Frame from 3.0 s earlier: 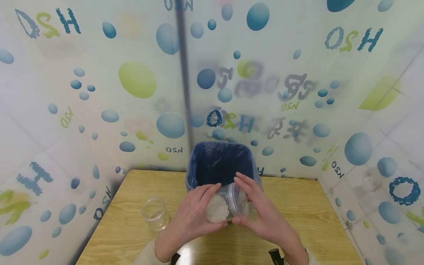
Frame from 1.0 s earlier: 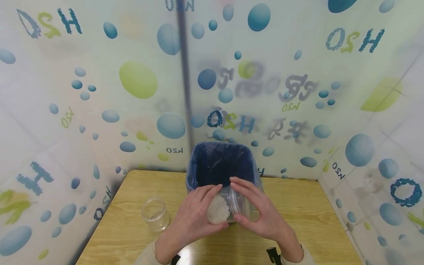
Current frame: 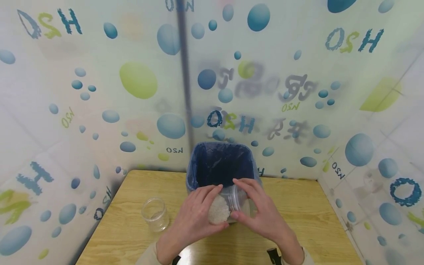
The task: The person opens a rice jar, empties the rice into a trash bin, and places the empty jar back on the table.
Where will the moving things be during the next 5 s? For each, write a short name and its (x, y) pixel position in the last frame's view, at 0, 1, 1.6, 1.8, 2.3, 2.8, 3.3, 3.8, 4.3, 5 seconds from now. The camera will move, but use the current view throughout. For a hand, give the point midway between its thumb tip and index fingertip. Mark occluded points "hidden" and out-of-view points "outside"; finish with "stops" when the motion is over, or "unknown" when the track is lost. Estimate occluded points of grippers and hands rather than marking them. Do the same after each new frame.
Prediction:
clear plastic jar lid: (240, 200) (240, 198) (240, 200) (240, 202) (240, 199) (241, 201) (241, 202) (242, 205) (252, 200) (272, 196)
right hand: (228, 196) (232, 189) (232, 197) (232, 200) (231, 190) (231, 195) (233, 200) (234, 203) (246, 196) (267, 193)

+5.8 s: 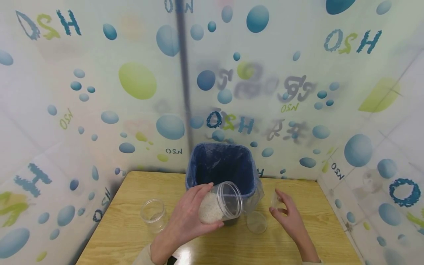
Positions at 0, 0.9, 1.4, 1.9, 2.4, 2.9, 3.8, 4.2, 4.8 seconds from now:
clear plastic rice jar: (219, 203) (218, 203) (218, 203) (218, 203) (218, 203) (216, 202) (201, 198) (186, 189) (176, 178)
clear plastic jar lid: (276, 202) (282, 223) (283, 226) (283, 227) stops
left hand: (215, 205) (213, 204) (214, 204) (213, 204) (212, 204) (211, 204) (196, 199) (180, 190) (169, 180)
right hand: (269, 199) (273, 218) (274, 222) (274, 223) (276, 218) (273, 193) (250, 179) stops

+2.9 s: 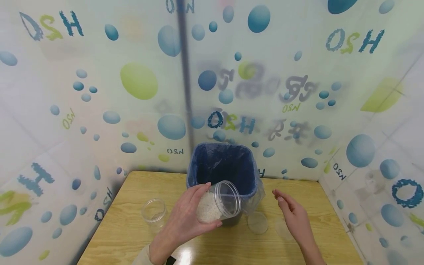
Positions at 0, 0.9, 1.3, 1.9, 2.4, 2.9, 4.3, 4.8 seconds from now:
clear plastic rice jar: (217, 202) (202, 198) (187, 189) (177, 178) (182, 173) (188, 170) (192, 166) (194, 167)
left hand: (212, 204) (197, 199) (181, 190) (170, 180) (176, 175) (182, 171) (185, 166) (187, 166)
right hand: (274, 193) (251, 179) stops

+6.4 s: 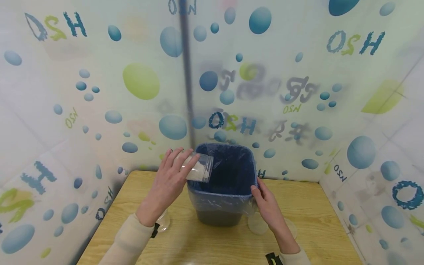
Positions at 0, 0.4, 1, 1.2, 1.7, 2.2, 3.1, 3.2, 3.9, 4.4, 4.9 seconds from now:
clear plastic rice jar: (195, 166) (196, 166) (197, 166) (197, 166) (200, 167) (202, 167) (204, 167) (204, 167) (208, 169) (207, 169) (203, 167)
left hand: (188, 165) (188, 163) (189, 162) (189, 162) (190, 163) (192, 163) (194, 164) (195, 164) (198, 167) (197, 165) (191, 164)

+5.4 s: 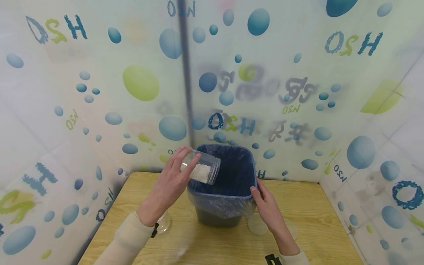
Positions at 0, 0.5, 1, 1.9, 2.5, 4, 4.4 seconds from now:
clear plastic rice jar: (201, 167) (205, 170) (206, 171) (209, 173) (212, 174) (212, 170) (214, 170)
left hand: (190, 165) (190, 166) (191, 166) (197, 169) stops

